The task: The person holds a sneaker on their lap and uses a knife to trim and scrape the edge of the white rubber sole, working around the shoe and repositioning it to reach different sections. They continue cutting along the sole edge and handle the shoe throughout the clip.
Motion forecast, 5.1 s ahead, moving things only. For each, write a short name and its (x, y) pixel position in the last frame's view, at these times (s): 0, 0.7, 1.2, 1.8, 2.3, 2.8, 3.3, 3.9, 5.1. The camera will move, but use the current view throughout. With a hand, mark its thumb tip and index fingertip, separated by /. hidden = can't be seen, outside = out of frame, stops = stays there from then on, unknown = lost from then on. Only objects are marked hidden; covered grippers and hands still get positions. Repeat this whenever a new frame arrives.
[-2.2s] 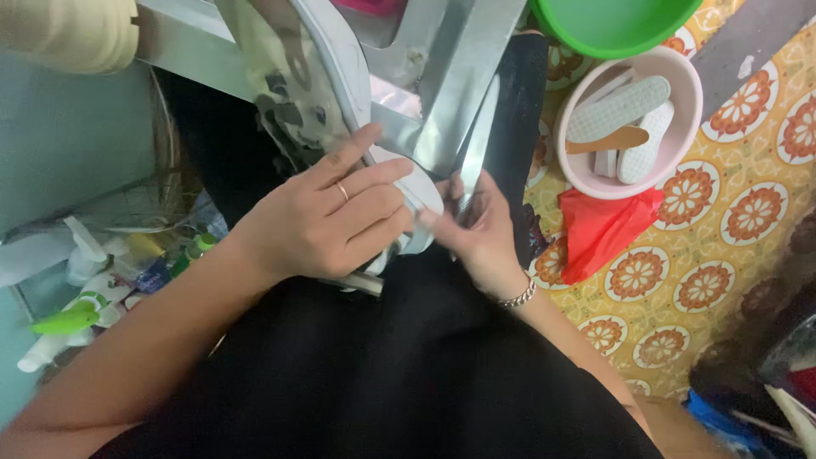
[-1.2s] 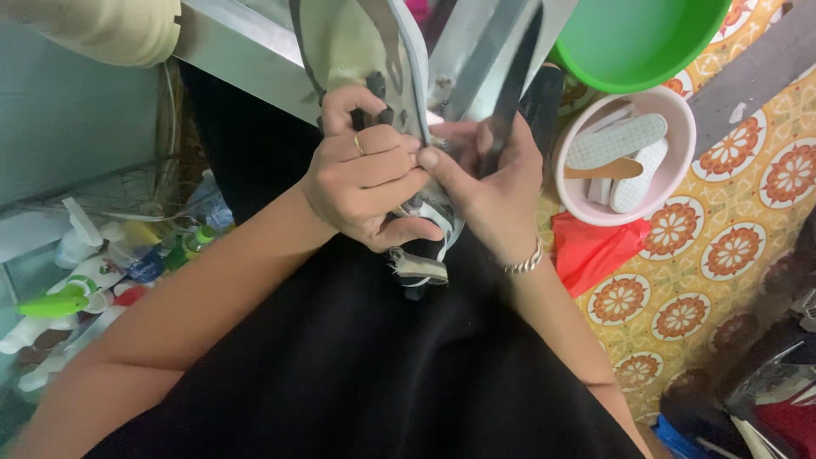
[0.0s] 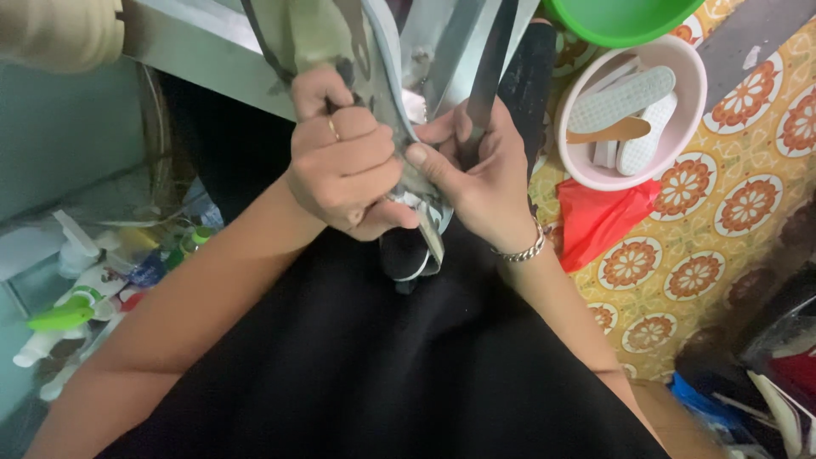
beige and grey sneaker with white sole: (372, 105) (379, 100) (384, 98) (370, 95) (352, 105) (352, 108) (346, 106) (340, 92) (344, 91)
steel knife: (483, 96) (490, 94) (489, 81) (498, 99) (473, 111) (483, 107) (484, 108) (481, 195) (467, 174)
left hand: (420, 225)/(397, 165) (430, 254)/(383, 175) (413, 171)/(404, 163) (422, 177)/(422, 156) (427, 196)/(414, 165) (424, 162)/(423, 164) (420, 168)/(421, 156) (429, 162)/(419, 161) (428, 170)/(415, 167)
right hand: (415, 150)/(452, 127) (423, 139)/(452, 120) (424, 132)/(453, 113) (420, 151)/(470, 131) (423, 166)/(443, 121) (425, 155)/(463, 142) (418, 150)/(466, 141) (501, 213)/(512, 207) (490, 193)/(533, 204)

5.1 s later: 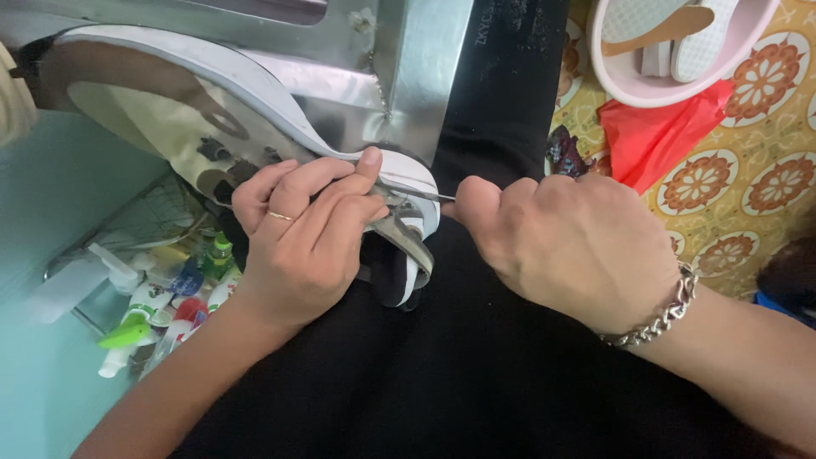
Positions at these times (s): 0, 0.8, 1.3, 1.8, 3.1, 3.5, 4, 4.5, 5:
beige and grey sneaker with white sole: (255, 140) (252, 144) (255, 148) (251, 146) (240, 151) stops
steel knife: (436, 196) (442, 218) (452, 226) (444, 212) (427, 209) (497, 194) (477, 196) (467, 192) (456, 195)
left hand: (386, 203)/(369, 205) (389, 203)/(368, 207) (390, 203)/(369, 206) (389, 198)/(366, 210) (378, 199)/(355, 214) (382, 209)/(373, 182) (368, 203)/(371, 195) stops
right hand: (469, 214)/(524, 223) (455, 244)/(515, 266) (457, 251)/(512, 269) (450, 230)/(495, 240) (446, 195)/(488, 235) (516, 209)/(546, 229) (500, 201)/(518, 193) (496, 194)/(515, 194) (472, 197)/(484, 199)

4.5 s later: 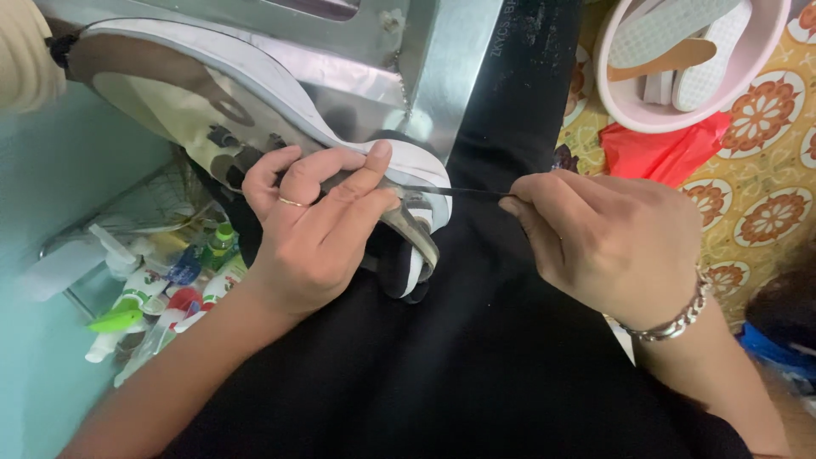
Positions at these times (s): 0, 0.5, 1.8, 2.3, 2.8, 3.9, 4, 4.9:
beige and grey sneaker with white sole: (268, 128) (263, 130) (250, 147) (258, 150) (244, 147) (307, 172) (298, 175) (307, 156)
steel knife: (478, 193) (464, 196) (504, 137) (463, 146) (508, 191) (504, 146) (506, 148) (473, 117)
left hand: (383, 198)/(383, 194) (383, 192)/(380, 194) (387, 209)/(378, 201) (378, 198)/(378, 206) (393, 189)/(384, 194) (390, 262)/(315, 213) (349, 240)/(174, 187) (357, 231)/(314, 203)
right hand: (506, 197)/(526, 198) (480, 199)/(492, 202) (488, 172)/(499, 165) (413, 201)/(435, 160) (525, 208)/(530, 177) (434, 233)/(466, 182) (439, 217)/(471, 175) (401, 150)/(413, 148)

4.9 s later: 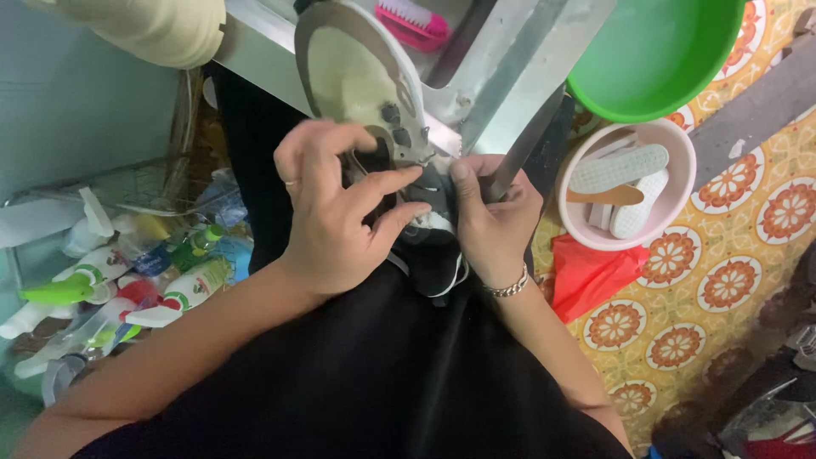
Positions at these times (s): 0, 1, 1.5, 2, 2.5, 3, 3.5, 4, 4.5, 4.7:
beige and grey sneaker with white sole: (395, 147) (416, 155) (415, 147) (419, 150) (412, 149) (415, 148) (412, 143) (408, 150) stops
steel knife: (516, 156) (501, 155) (515, 141) (513, 135) (506, 149) (507, 184) (499, 175) (540, 125) (515, 196) (530, 194)
left hand: (424, 208)/(408, 174) (427, 184)/(421, 128) (423, 182)/(443, 178) (420, 179)/(437, 174) (417, 196)/(413, 193) (414, 198)/(412, 194) (419, 192)/(419, 187) (414, 207)/(414, 202) (412, 184)/(414, 182) (435, 199)/(427, 200)
right hand: (458, 166)/(463, 170) (451, 186)/(456, 164) (458, 171)/(456, 170) (459, 169)/(455, 163) (453, 174)/(449, 167) (442, 207)/(451, 186) (457, 200)/(466, 197) (486, 153)/(481, 131) (445, 269)/(482, 211) (441, 261)/(487, 210)

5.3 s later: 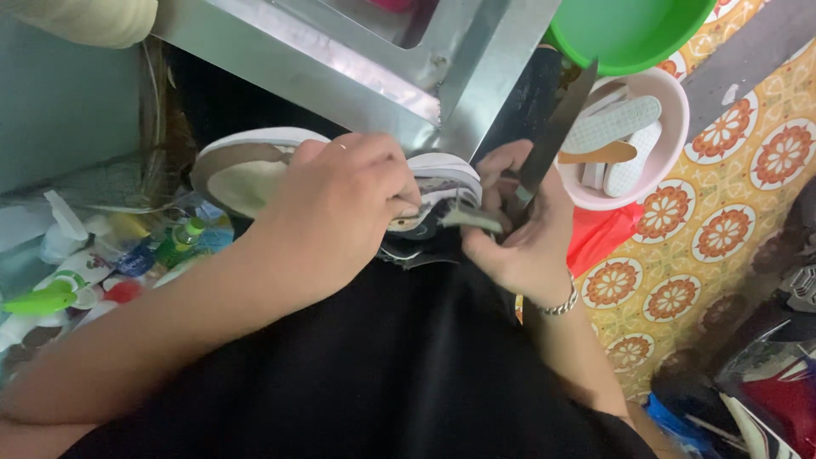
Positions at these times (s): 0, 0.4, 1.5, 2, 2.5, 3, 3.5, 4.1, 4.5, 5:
beige and grey sneaker with white sole: (344, 191) (347, 182) (416, 149) (440, 151) (417, 96) (415, 109) (416, 104) (420, 137) (418, 135) (410, 144)
steel knife: (542, 156) (557, 172) (682, 117) (652, 133) (658, 115) (533, 100) (513, 87) (502, 130) (502, 124) (496, 118)
left hand: (406, 204)/(409, 204) (411, 232)/(418, 214) (447, 188)/(457, 140) (430, 138)/(451, 109) (377, 71)/(366, 54) (400, 86)/(397, 78) (418, 130)/(403, 80) (430, 169)/(404, 141) (426, 146)/(426, 138) (433, 172)/(418, 126)
right hand: (468, 224)/(489, 171) (474, 221)/(497, 180) (560, 149)/(603, 120) (533, 126)/(566, 162) (543, 106)/(570, 106) (432, 123)/(434, 95) (418, 125)/(427, 95) (438, 162)/(441, 144) (432, 151)/(435, 134) (432, 157)/(437, 131)

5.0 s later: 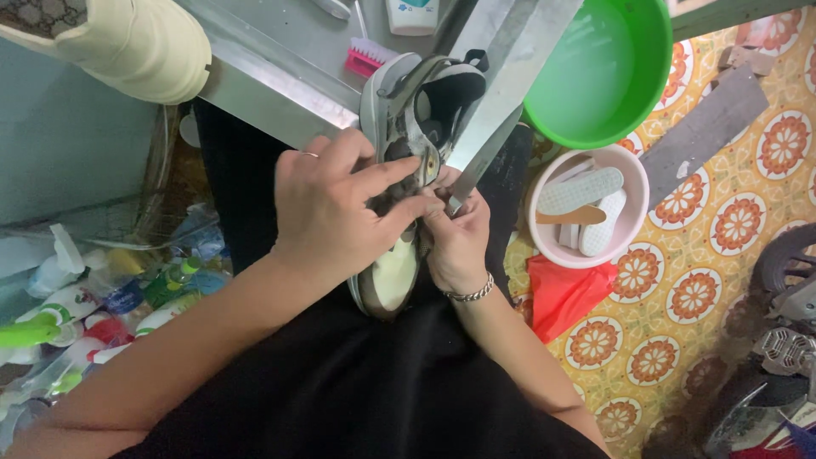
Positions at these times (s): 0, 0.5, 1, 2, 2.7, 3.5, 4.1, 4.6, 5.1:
beige and grey sneaker with white sole: (408, 182) (407, 179) (408, 179) (443, 163) (441, 168) (437, 166) (454, 156) (454, 147) (446, 161)
steel knife: (478, 166) (478, 180) (481, 165) (498, 182) (495, 167) (489, 173) (494, 140) (519, 159) (514, 201)
left hand: (427, 203)/(416, 166) (417, 173)/(415, 159) (414, 163)/(405, 161) (444, 179)/(435, 180) (442, 181)/(434, 183) (436, 181)/(430, 179) (454, 178)/(447, 170) (462, 178)/(479, 149) (454, 198)/(470, 171)
right hand: (425, 195)/(430, 175) (419, 189)/(428, 175) (425, 174)/(425, 169) (525, 207)/(534, 202) (544, 150)/(535, 156) (533, 168)/(528, 173) (462, 171)/(462, 173) (480, 178)/(468, 177) (469, 202)/(458, 198)

